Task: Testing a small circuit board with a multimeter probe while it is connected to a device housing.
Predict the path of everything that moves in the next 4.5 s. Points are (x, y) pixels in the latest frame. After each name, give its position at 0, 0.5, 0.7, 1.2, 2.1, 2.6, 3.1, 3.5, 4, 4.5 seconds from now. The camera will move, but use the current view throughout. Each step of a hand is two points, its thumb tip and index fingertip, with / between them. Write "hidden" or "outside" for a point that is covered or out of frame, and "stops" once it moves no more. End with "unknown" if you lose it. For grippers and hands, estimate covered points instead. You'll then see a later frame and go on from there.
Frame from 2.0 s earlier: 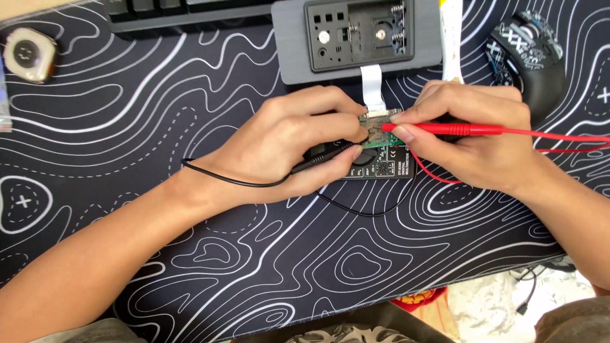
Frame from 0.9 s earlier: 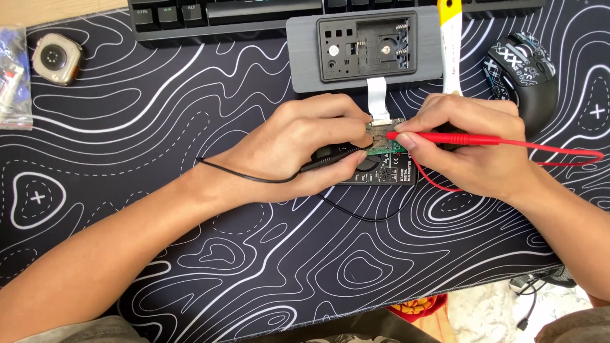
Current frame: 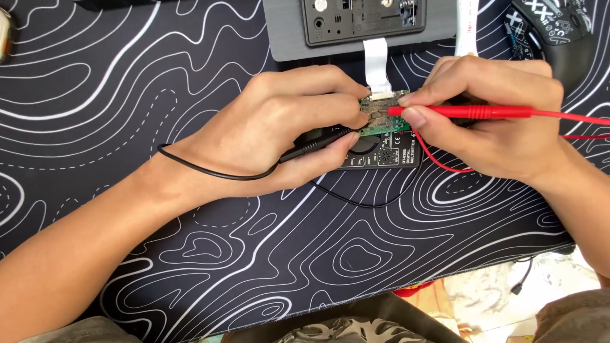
red multimeter probe: (462, 111) (461, 112) (465, 111) (465, 112) (465, 112) (523, 73) (581, 33) outside outside outside

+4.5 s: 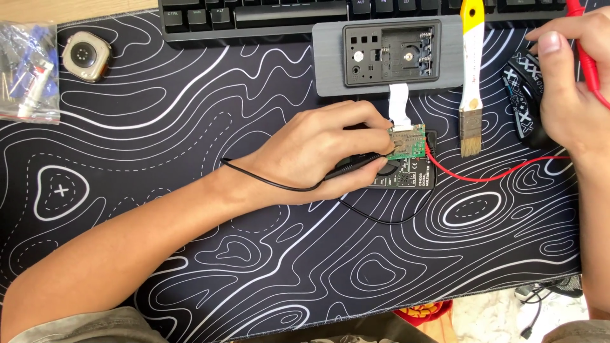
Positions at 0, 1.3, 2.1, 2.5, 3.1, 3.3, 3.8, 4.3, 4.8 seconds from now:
red multimeter probe: (585, 52) (584, 52) (583, 56) (581, 59) (581, 58) (581, 58) (581, 59) (556, 70) (471, 150)
right hand: (554, 31)/(534, 36) (550, 31)/(534, 37) (550, 33)/(532, 39) (548, 35)/(529, 42) (549, 35)/(530, 40) (548, 35)/(529, 41) (545, 36)/(529, 40) (526, 62)/(509, 47) (432, 148)/(433, 131)

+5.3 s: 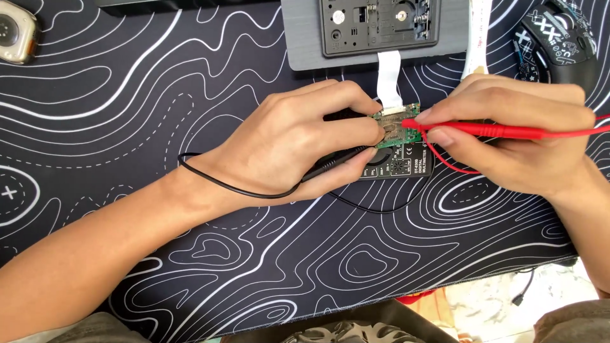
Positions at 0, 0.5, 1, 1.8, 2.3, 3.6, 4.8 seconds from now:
red multimeter probe: (475, 130) (479, 122) (481, 128) (496, 124) (489, 125) (492, 116) (475, 127)
black multimeter probe: (334, 163) (334, 162) (331, 161) (332, 165) (331, 163) (325, 154) (311, 160)
small green circuit board: (397, 127) (397, 125) (395, 124) (395, 123) (396, 121) (391, 124) (380, 128)
left hand: (374, 145)/(368, 146) (373, 145)/(371, 145) (369, 144)/(367, 145) (371, 140)/(363, 148) (371, 141)/(367, 142) (365, 142)/(362, 144) (354, 148)/(355, 141)
right hand: (429, 130)/(431, 115) (434, 118)/(430, 111) (437, 120)/(435, 114) (454, 116)/(448, 109) (445, 114)/(440, 104) (437, 104)/(444, 100) (419, 118)/(425, 108)

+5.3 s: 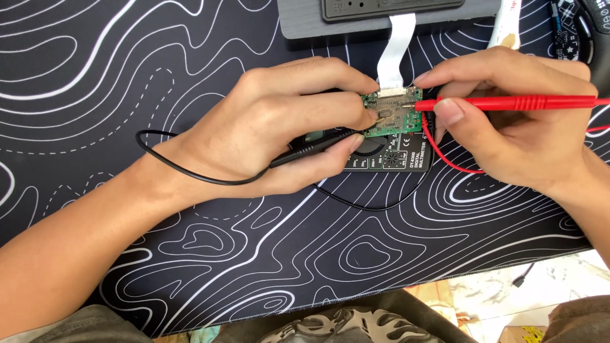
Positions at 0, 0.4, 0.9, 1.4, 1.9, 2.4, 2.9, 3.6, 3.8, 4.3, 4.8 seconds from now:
red multimeter probe: (507, 103) (511, 107) (513, 109) (512, 109) (509, 119) (505, 128) (494, 131) (497, 130) (493, 132) (496, 127) (493, 123)
small green circuit board: (393, 112) (394, 112) (393, 113) (394, 113) (396, 112) (396, 111) (395, 112) (398, 114) (397, 115) (387, 123) (373, 132)
left hand: (361, 134)/(362, 129) (366, 135)/(361, 131) (364, 134)/(360, 131) (363, 137)/(365, 128) (375, 139)/(374, 125) (368, 137)/(368, 127) (372, 136)/(374, 127) (374, 137)/(373, 129) (374, 139)/(374, 131) (358, 141)/(368, 140) (341, 144)/(356, 147)
right hand: (444, 94)/(431, 80) (451, 90)/(432, 78) (453, 94)/(433, 77) (447, 98)/(435, 79) (435, 109)/(450, 88) (421, 115)/(441, 104) (411, 125)/(431, 107) (416, 123)/(433, 107) (414, 125)/(429, 107) (435, 125)/(442, 100) (462, 116)/(443, 93)

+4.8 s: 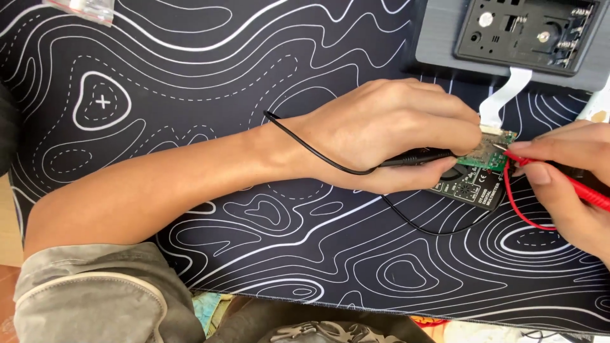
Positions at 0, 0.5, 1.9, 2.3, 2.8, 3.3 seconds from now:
red multimeter probe: (564, 181) (569, 178) (586, 186) (585, 184) (587, 185) (579, 180)
small green circuit board: (486, 150) (488, 150) (507, 146) stops
left hand: (451, 153)/(461, 159) (457, 155)/(458, 158) (477, 158)/(469, 155) stops
right hand: (536, 167)/(520, 143) (530, 164)/(525, 141) (525, 156)/(526, 149) (524, 154)/(523, 148) (525, 157)/(525, 149) (519, 158)/(527, 145)

